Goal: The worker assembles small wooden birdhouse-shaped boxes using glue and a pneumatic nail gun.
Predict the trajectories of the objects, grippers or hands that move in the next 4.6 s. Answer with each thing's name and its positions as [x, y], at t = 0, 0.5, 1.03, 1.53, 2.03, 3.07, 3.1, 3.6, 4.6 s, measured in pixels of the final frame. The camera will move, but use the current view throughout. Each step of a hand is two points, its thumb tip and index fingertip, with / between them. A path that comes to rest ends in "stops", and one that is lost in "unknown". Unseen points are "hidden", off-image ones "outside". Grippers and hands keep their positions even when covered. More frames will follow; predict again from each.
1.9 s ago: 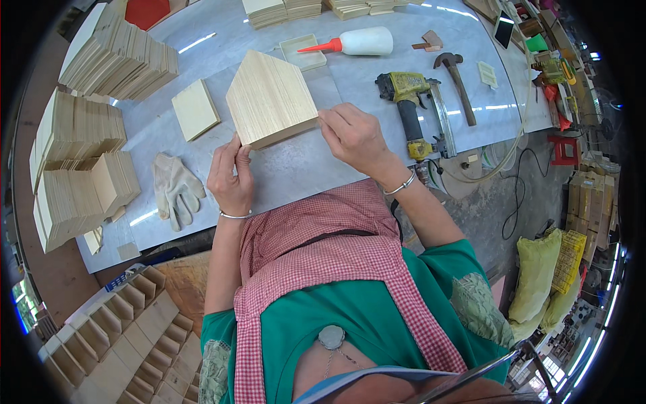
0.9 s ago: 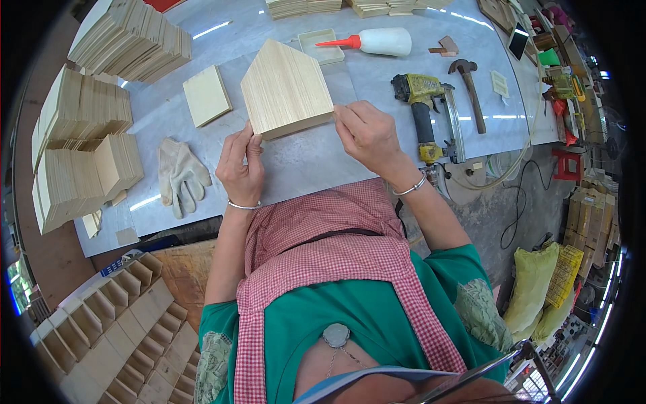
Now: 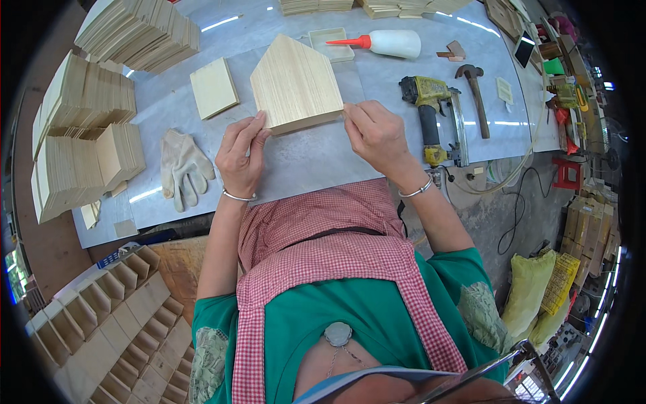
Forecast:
yellow pneumatic nail gun: [431, 107] [431, 107] [431, 107] [431, 107] [431, 107] [431, 107] [431, 107] [431, 105] [407, 116]
left hand: [267, 130]/[263, 115] [264, 129]/[261, 113] [262, 128]/[260, 114] [270, 134]/[266, 113] [256, 131]/[256, 118] [246, 135]/[244, 124] [247, 135]/[246, 123] [262, 128]/[260, 114] [274, 127]/[271, 111]
right hand: [350, 118]/[351, 115] [346, 118]/[347, 111] [346, 115]/[349, 113] [349, 115]/[350, 111] [343, 117]/[343, 108] [329, 121]/[331, 102] [330, 121]/[331, 103] [416, 126]/[437, 101] [392, 146]/[404, 150]

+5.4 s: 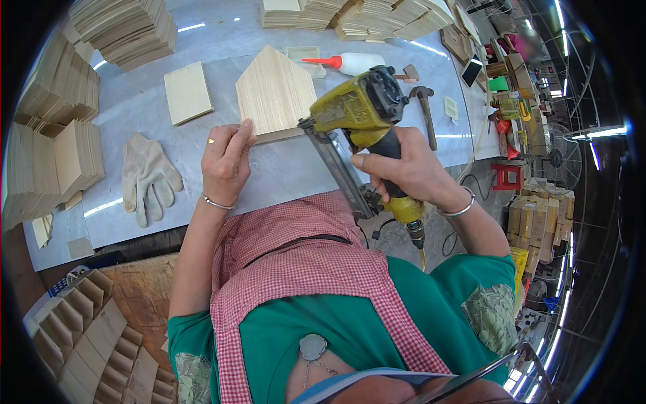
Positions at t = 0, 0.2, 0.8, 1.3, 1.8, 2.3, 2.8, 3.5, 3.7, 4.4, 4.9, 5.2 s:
unpainted wooden house-shaped box: [276, 96] [275, 94] [274, 94] [268, 90] [267, 90] [277, 98] [291, 133] stops
yellow pneumatic nail gun: [367, 129] [355, 128] [351, 128] [318, 129] [316, 130] [368, 141] [401, 163] [388, 179] [389, 178] [374, 183] stops
left hand: [249, 137]/[250, 120] [252, 137]/[252, 119] [254, 137]/[254, 120] [238, 150]/[251, 120] [234, 149]/[250, 121] [253, 116]/[252, 84] [278, 171]/[280, 154] [273, 164]/[275, 151] [274, 162]/[277, 150] stops
right hand: [356, 162]/[363, 161] [343, 161]/[353, 162] [343, 162]/[350, 161] [310, 168]/[322, 163] [310, 171]/[320, 166] [358, 173]/[365, 170] [392, 189]/[395, 182] [378, 207]/[383, 204] [377, 207]/[384, 206] [366, 216]/[366, 202] [364, 215]/[369, 211] [365, 217]/[375, 216]

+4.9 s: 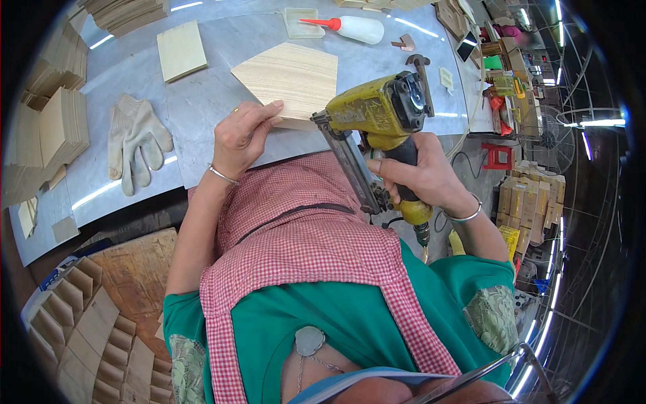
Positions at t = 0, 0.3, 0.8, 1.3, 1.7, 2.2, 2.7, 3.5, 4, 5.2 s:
unpainted wooden house-shaped box: [292, 83] [292, 83] [289, 80] [288, 78] [290, 80] [291, 85] [283, 84] [300, 67] [302, 69] [286, 69]
yellow pneumatic nail gun: [380, 132] [379, 133] [362, 125] [355, 122] [376, 114] [419, 97] [395, 84] [405, 94] [405, 94] [393, 97]
left hand: [272, 118]/[278, 104] [273, 118]/[279, 104] [263, 118]/[279, 103] [258, 118]/[278, 102] [268, 123]/[281, 104] [276, 123]/[277, 106] [248, 62]/[247, 62] [289, 98]/[301, 80] [286, 103]/[300, 87] [306, 101]/[315, 85]
right hand: [373, 164]/[376, 163] [373, 167]/[382, 169] [358, 163]/[365, 161] [352, 161]/[364, 162] [370, 151]/[376, 152] [410, 112]/[417, 118] [386, 96]/[404, 86] [308, 101]/[302, 94] [307, 100]/[302, 92] [396, 127]/[393, 124]

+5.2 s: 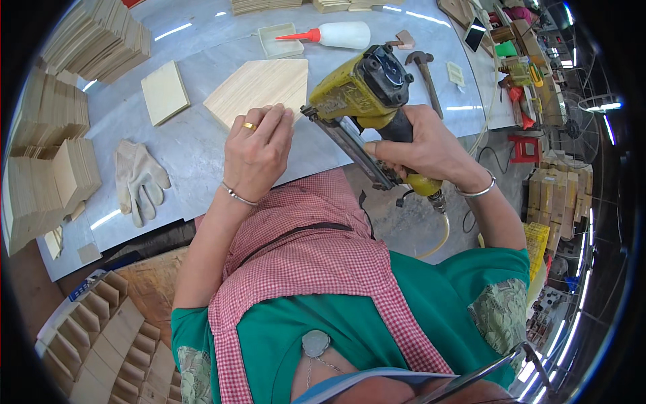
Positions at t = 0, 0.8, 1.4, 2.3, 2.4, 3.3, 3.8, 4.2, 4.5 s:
unpainted wooden house-shaped box: [262, 97] [260, 98] [261, 100] [267, 95] [260, 89] [272, 113] [270, 106] stops
yellow pneumatic nail gun: [371, 114] [364, 125] [344, 136] [408, 100] stops
left hand: [285, 129]/[290, 111] [268, 117]/[278, 107] [263, 112]/[275, 100] [281, 141]/[269, 91] [272, 133]/[259, 85] [227, 141]/[216, 109] [202, 53]/[194, 39] outside outside
right hand: [374, 150]/[376, 144] [367, 165]/[372, 153] [353, 180]/[358, 165] [408, 122]/[419, 104] [406, 124]/[419, 102] [374, 72]/[383, 53] [354, 61]/[361, 43] [346, 110]/[346, 100] [345, 118]/[344, 111]

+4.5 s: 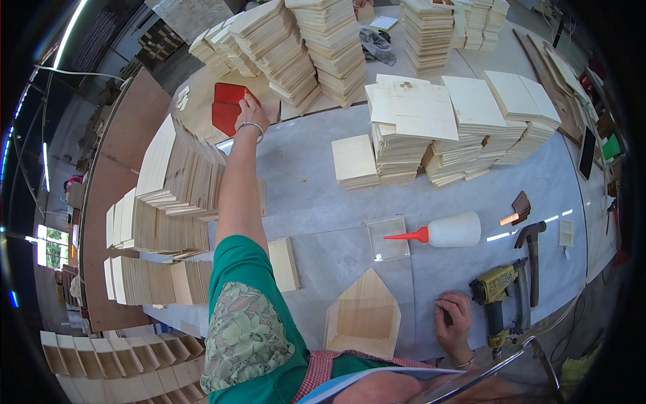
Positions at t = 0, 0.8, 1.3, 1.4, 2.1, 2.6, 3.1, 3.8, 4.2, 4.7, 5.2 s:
red house-shaped box: [232, 107] [237, 112] [279, 139] [284, 153] [332, 263] [351, 272] [364, 272] [453, 265] [473, 274] [483, 281] [483, 276]
left hand: [260, 114]/[245, 96] [256, 119]/[243, 117] [287, 158]/[284, 154] [288, 174]/[287, 168] [312, 300]/[325, 284] [316, 311]/[338, 298] [319, 314]/[347, 303] [342, 362]/[344, 337] [347, 327]/[350, 297] [423, 149]/[405, 140] [435, 247]/[434, 203]
right hand: [440, 309]/[440, 304] [442, 307]/[440, 303] [442, 303]/[441, 299] [441, 301]/[441, 297] [363, 272]/[370, 264] [379, 286]/[382, 273] [385, 293]/[392, 283] [455, 287]/[458, 282] [479, 301]/[479, 294] [491, 304]/[488, 302] [487, 306]/[482, 298]

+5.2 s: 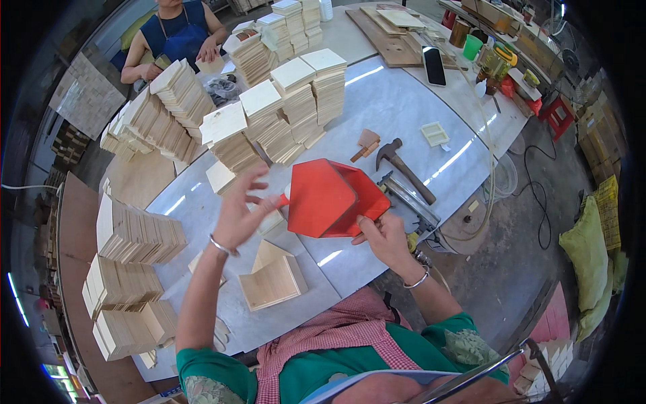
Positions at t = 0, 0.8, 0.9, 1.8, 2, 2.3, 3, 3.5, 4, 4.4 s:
red house-shaped box: [334, 199] [303, 219] [303, 218] [224, 211] [183, 206] [156, 192] [146, 179] [148, 195] stops
left hand: [270, 195]/[260, 171] [274, 257]/[252, 227] [274, 262]/[247, 233] [239, 294]/[202, 275] [231, 312]/[201, 298] [242, 322]/[221, 311] [248, 321]/[234, 311] [247, 324]/[235, 314] [246, 319]/[229, 309] [270, 320]/[230, 285]
right hand: [358, 219]/[355, 218] [327, 234]/[329, 236] [327, 235]/[328, 235] [265, 213]/[264, 220] [219, 201]/[225, 208] [178, 178]/[185, 183] [159, 171]/[165, 175] [160, 172]/[165, 170] [279, 158]/[289, 149] [322, 158]/[330, 138]

